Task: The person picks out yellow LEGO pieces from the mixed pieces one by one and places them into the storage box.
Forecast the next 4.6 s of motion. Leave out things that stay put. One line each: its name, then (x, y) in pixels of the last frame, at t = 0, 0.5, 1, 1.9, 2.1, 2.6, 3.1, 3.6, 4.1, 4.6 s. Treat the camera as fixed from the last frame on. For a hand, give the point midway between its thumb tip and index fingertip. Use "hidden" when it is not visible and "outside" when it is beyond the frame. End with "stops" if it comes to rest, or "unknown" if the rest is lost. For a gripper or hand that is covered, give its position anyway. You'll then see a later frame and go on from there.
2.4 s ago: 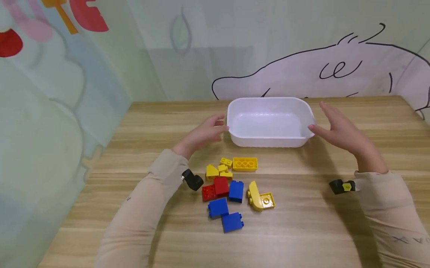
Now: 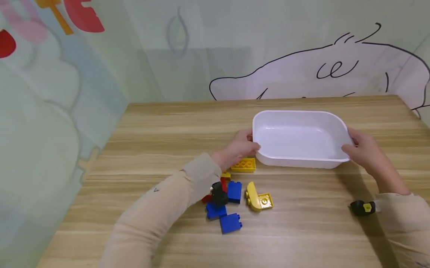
white plastic storage box: (302, 138) (316, 153) (323, 165) (325, 178) stops
left hand: (252, 140) (263, 156) (265, 168) (263, 181) (263, 181) (264, 180) (263, 179) (251, 164) (251, 189) (252, 197)
right hand: (332, 136) (349, 149) (359, 162) (364, 177) stops

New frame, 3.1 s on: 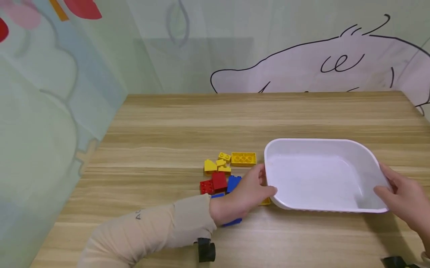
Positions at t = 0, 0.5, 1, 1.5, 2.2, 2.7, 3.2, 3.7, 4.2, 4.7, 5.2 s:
yellow curved brick: (255, 194) (255, 194) (255, 194) (255, 194) (257, 195) (255, 193) (257, 189) (257, 184) (265, 178) (285, 169) (312, 155)
left hand: (264, 175) (253, 159) (251, 185) (252, 193) (253, 192) (251, 190) (253, 188) (253, 185) (260, 179) (278, 168) (302, 155)

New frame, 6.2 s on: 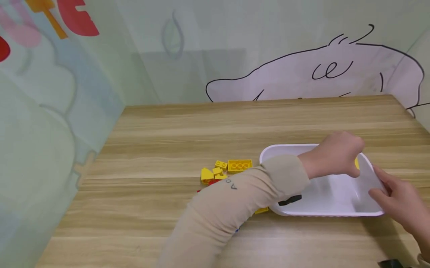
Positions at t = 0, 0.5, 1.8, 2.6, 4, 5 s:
yellow curved brick: (357, 163) (353, 166) (341, 177) (338, 178) (334, 175) (334, 175)
left hand: (342, 163) (342, 168) (332, 178) (333, 177) (329, 172) (312, 166)

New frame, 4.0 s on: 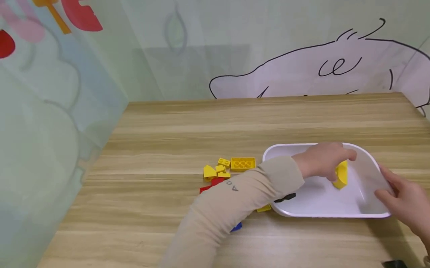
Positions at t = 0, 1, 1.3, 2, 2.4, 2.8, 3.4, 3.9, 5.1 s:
left hand: (335, 171) (317, 165) (306, 164) (280, 167) (264, 169) (249, 173) (248, 183) (258, 196) (256, 194)

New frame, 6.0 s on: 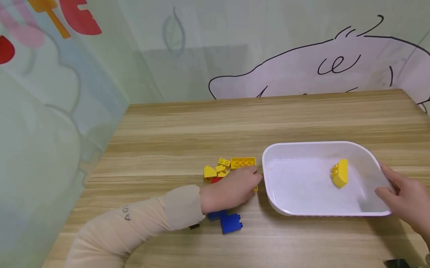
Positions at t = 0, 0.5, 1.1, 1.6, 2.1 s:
yellow square plate: (256, 188) (253, 177) (260, 171) (271, 164) (290, 163)
left hand: (250, 183) (244, 172) (251, 165) (261, 159) (277, 159)

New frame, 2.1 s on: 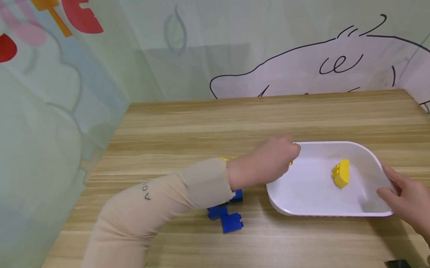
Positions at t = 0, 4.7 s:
yellow square plate: (291, 163) (351, 201)
left hand: (278, 158) (345, 199)

